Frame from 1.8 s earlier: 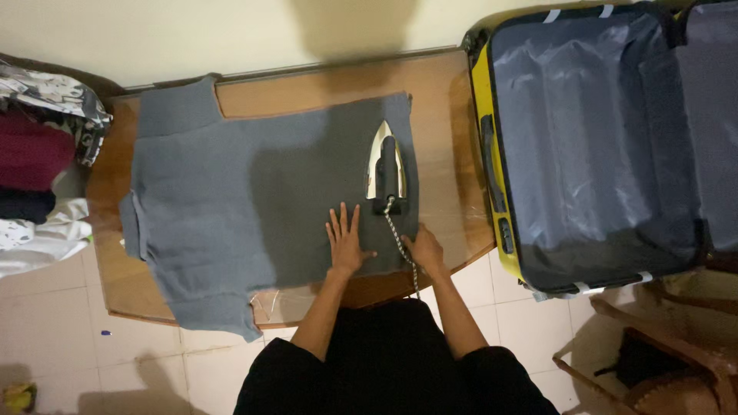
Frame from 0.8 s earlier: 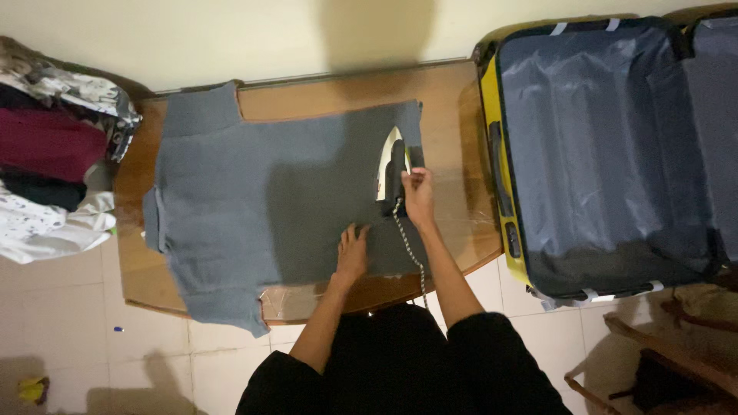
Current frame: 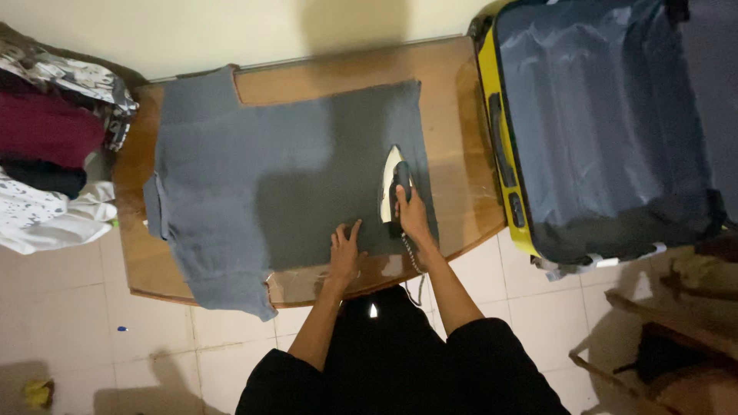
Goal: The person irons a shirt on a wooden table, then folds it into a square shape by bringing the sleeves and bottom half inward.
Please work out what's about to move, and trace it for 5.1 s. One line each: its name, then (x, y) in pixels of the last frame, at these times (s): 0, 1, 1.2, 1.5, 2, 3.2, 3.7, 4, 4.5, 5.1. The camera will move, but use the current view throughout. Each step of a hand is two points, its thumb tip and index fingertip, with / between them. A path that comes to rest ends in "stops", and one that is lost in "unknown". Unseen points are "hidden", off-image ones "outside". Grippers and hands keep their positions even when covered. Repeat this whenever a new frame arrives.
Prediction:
corded clothes iron with dark handle: (395, 191) (390, 216) (395, 214) (385, 208) (382, 163) (394, 138) (382, 153) (370, 164) (385, 159) (335, 174)
left hand: (364, 254)/(358, 221) (346, 267)/(352, 244) (346, 267)/(351, 245) (344, 248)/(346, 232) (339, 216)/(337, 191) (357, 202)/(350, 149) (350, 208)/(341, 160) (347, 214)/(336, 164) (347, 215)/(334, 165) (304, 221)/(290, 186)
right hand: (398, 186)/(399, 191) (392, 215)/(395, 220) (397, 212)/(399, 214) (386, 205)/(387, 211) (383, 161)/(382, 169) (389, 126)/(400, 125) (377, 140)/(387, 141) (363, 149)/(375, 144) (380, 146)/(388, 148) (326, 164)/(335, 166)

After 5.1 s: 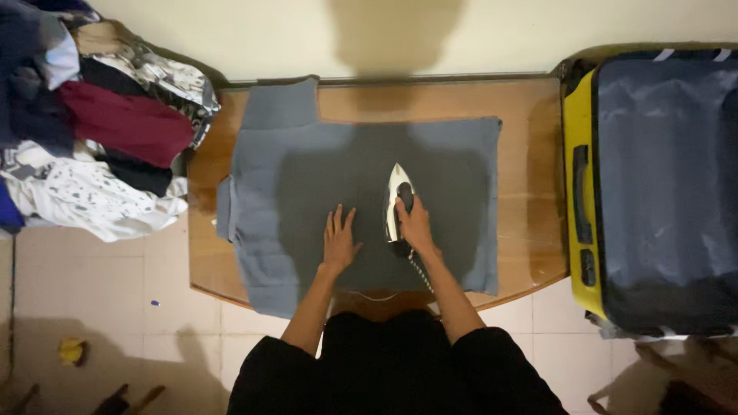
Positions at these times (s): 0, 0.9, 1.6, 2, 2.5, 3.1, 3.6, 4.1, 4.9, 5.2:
corded clothes iron with dark handle: (400, 207) (336, 219) (341, 216) (340, 217) (352, 207) (402, 196) (382, 217) (387, 240) (411, 250) (411, 250)
left hand: (359, 247)/(351, 212) (298, 236)/(303, 209) (302, 236)/(307, 205) (309, 242)/(310, 207) (317, 233)/(313, 205) (359, 237)/(351, 200) (348, 265)/(343, 220) (351, 288)/(345, 243) (369, 285)/(356, 251) (372, 284)/(362, 250)
right hand: (397, 200)/(402, 201) (330, 211)/(342, 210) (335, 207)/(348, 205) (334, 208)/(344, 209) (347, 197)/(357, 198) (399, 186)/(411, 184) (378, 209)/(388, 209) (386, 231)/(398, 228) (410, 240)/(416, 236) (411, 238)/(415, 237)

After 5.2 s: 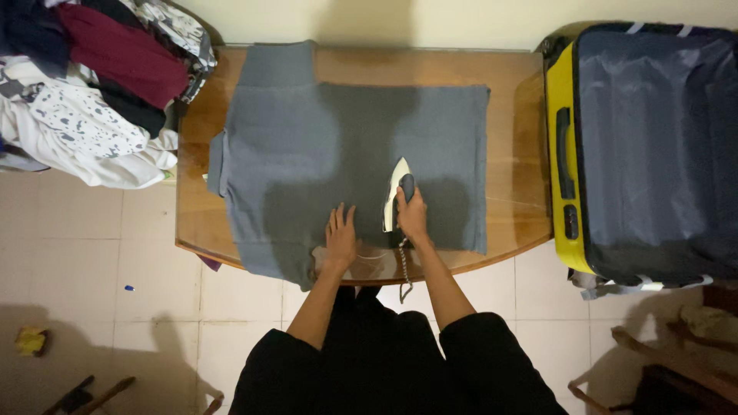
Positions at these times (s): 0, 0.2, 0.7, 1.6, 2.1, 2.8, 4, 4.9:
corded clothes iron with dark handle: (399, 202) (400, 199) (399, 199) (388, 196) (402, 201) (450, 204) (461, 140) (464, 122)
left hand: (360, 240)/(350, 205) (367, 241)/(353, 204) (367, 244)/(357, 197) (361, 242)/(351, 197) (375, 249)/(363, 209) (417, 244)/(413, 217) (423, 190)/(419, 143) (420, 192)/(416, 140)
right hand: (398, 188)/(403, 190) (399, 187)/(403, 189) (398, 186)/(402, 189) (386, 182)/(395, 185) (399, 194)/(408, 193) (451, 194)/(458, 192) (463, 126)/(469, 128) (466, 108)/(468, 115)

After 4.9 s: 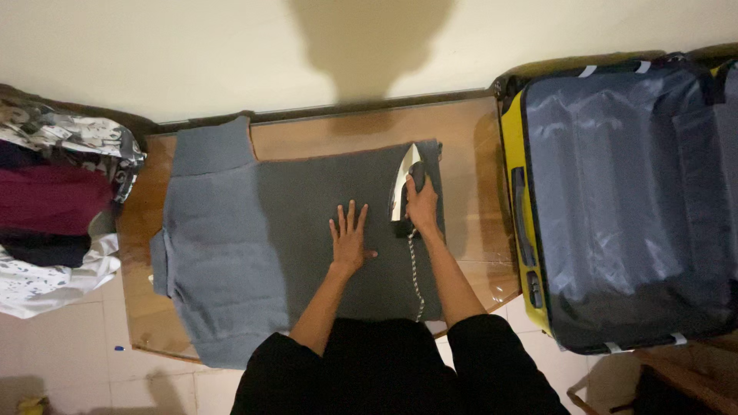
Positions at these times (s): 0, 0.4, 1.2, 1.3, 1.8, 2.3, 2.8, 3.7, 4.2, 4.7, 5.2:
corded clothes iron with dark handle: (408, 189) (405, 199) (391, 242) (390, 249) (415, 261) (399, 270) (396, 256) (307, 243) (281, 246) (305, 244) (360, 239)
left hand: (375, 258)/(364, 206) (367, 255)/(360, 206) (365, 289)/(348, 247) (365, 295)/(349, 251) (371, 315)/(358, 266) (367, 317)/(353, 271) (354, 307)/(348, 268) (267, 271)/(262, 238) (264, 275)/(255, 236) (275, 269)/(277, 243) (320, 277)/(328, 248)
right hand: (407, 177)/(413, 179) (402, 187)/(411, 185) (385, 236)/(392, 234) (387, 240)/(393, 235) (412, 255)/(421, 252) (397, 265)/(404, 258) (394, 244)/(399, 243) (298, 236)/(311, 238) (268, 239)/(285, 237) (299, 236)/(315, 231) (356, 230)/(370, 221)

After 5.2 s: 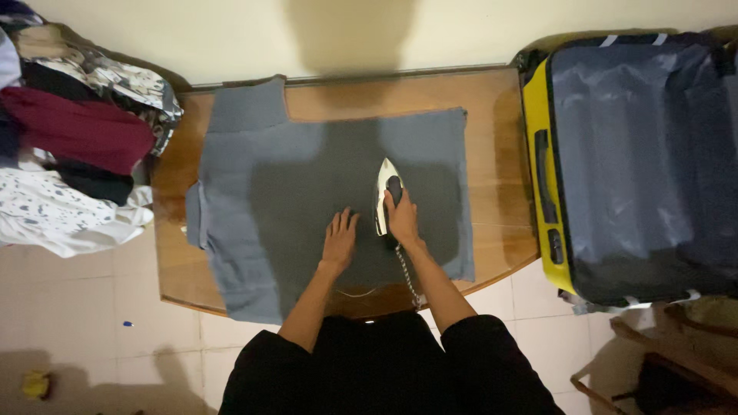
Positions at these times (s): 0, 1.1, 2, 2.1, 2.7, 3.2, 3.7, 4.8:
corded clothes iron with dark handle: (390, 202) (377, 188) (391, 157) (402, 158) (435, 158) (441, 190) (440, 230) (355, 240)
left hand: (347, 240)/(355, 213) (346, 217)/(347, 190) (360, 168)/(356, 138) (358, 168)/(356, 137) (385, 187)/(383, 152) (395, 224)/(394, 186) (397, 263)/(396, 224) (317, 279)/(302, 244)
right hand: (387, 192)/(399, 186) (370, 180)/(380, 180) (388, 147)/(398, 147) (399, 148)/(409, 148) (437, 146)/(449, 148) (442, 178)/(448, 181) (440, 223)/(445, 221) (350, 233)/(359, 233)

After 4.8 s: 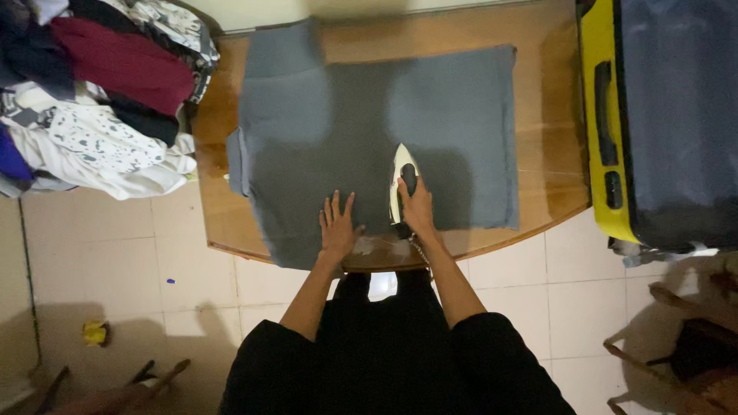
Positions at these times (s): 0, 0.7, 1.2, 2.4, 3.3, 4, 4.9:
corded clothes iron with dark handle: (404, 189) (328, 196) (279, 209) (268, 216) (323, 205) (352, 200) (453, 191)
left hand: (363, 230)/(350, 195) (293, 224)/(284, 200) (248, 203)/(240, 192) (243, 227)/(240, 216) (291, 235)/(280, 201) (326, 232)/(321, 194) (415, 225)/(407, 194)
right hand: (400, 181)/(407, 183) (321, 188)/(333, 188) (266, 205)/(283, 201) (249, 213)/(266, 210) (310, 198)/(326, 196) (346, 191)/(360, 187) (451, 182)/(463, 178)

